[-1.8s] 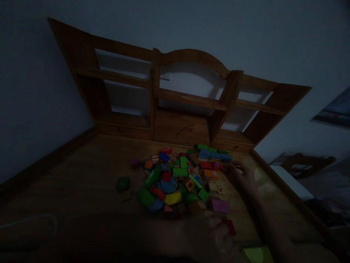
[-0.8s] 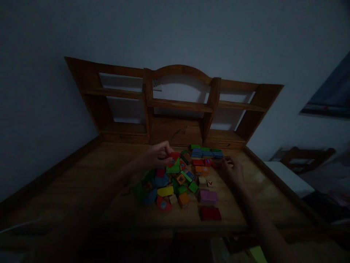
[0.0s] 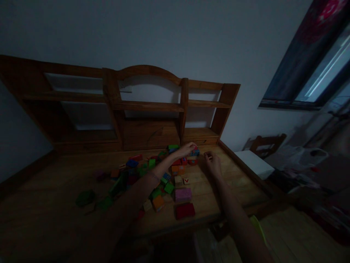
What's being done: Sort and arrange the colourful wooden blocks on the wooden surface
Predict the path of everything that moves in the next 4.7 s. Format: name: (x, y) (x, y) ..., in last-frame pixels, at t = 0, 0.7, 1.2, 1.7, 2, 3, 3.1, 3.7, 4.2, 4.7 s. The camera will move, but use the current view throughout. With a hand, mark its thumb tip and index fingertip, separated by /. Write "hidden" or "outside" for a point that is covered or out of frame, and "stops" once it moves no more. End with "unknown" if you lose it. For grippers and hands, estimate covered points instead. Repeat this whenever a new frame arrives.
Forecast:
red wooden block: (195, 148) (196, 158) (196, 159) (197, 157) (193, 147) (196, 158) (196, 158) (195, 160) (192, 160) (192, 160)
left hand: (197, 146)/(197, 149) (197, 163)/(197, 160) (197, 164)/(196, 161) (199, 161)/(198, 158) (196, 145)/(198, 146) (197, 164)/(197, 159) (197, 164)/(197, 160) (197, 164)/(197, 161) (190, 151)/(192, 142) (134, 194)/(139, 189)

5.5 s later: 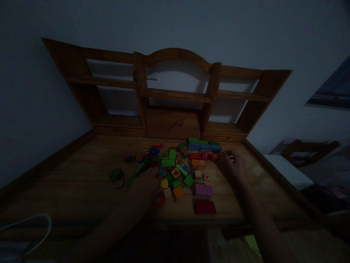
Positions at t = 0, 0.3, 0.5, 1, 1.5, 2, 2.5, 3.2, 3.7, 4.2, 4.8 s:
long yellow block: (164, 183) (164, 183) (163, 183) (178, 178) (239, 165) (257, 184) (256, 181) (256, 180) (255, 178) (255, 176) (256, 176)
long green block: (168, 163) (168, 163) (168, 163) (168, 163) (168, 163) (168, 163) (168, 163) (170, 152) (203, 133) hidden hidden
left hand: (156, 188)/(160, 184) (155, 188)/(161, 178) (158, 187)/(160, 178) (168, 188)/(169, 179) (173, 183)/(175, 172) (147, 185)/(149, 177) (165, 164)/(168, 157) (169, 157)/(169, 151) (202, 137)/(201, 134) (206, 143)/(203, 140) (204, 142)/(202, 139)
right hand: (225, 154)/(222, 155) (224, 154)/(222, 155) (225, 153)/(222, 155) (190, 197)/(188, 171) (238, 177)/(239, 164) (255, 189)/(253, 180) (251, 185)/(255, 176) (253, 186)/(258, 178) (254, 187)/(261, 182) stops

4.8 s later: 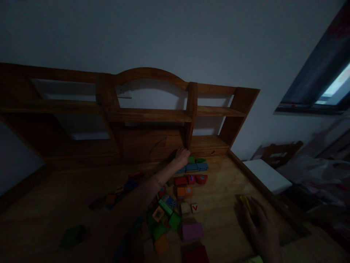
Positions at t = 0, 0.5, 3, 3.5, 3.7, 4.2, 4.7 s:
long yellow block: (246, 202) (246, 203) (236, 204) (236, 204) (236, 204) (236, 204) hidden
short green block: (154, 186) (154, 186) (154, 186) (154, 186) (153, 184) (157, 175) (195, 154)
left hand: (190, 160)/(188, 157) (190, 160)/(188, 157) (129, 183)/(134, 182) stops

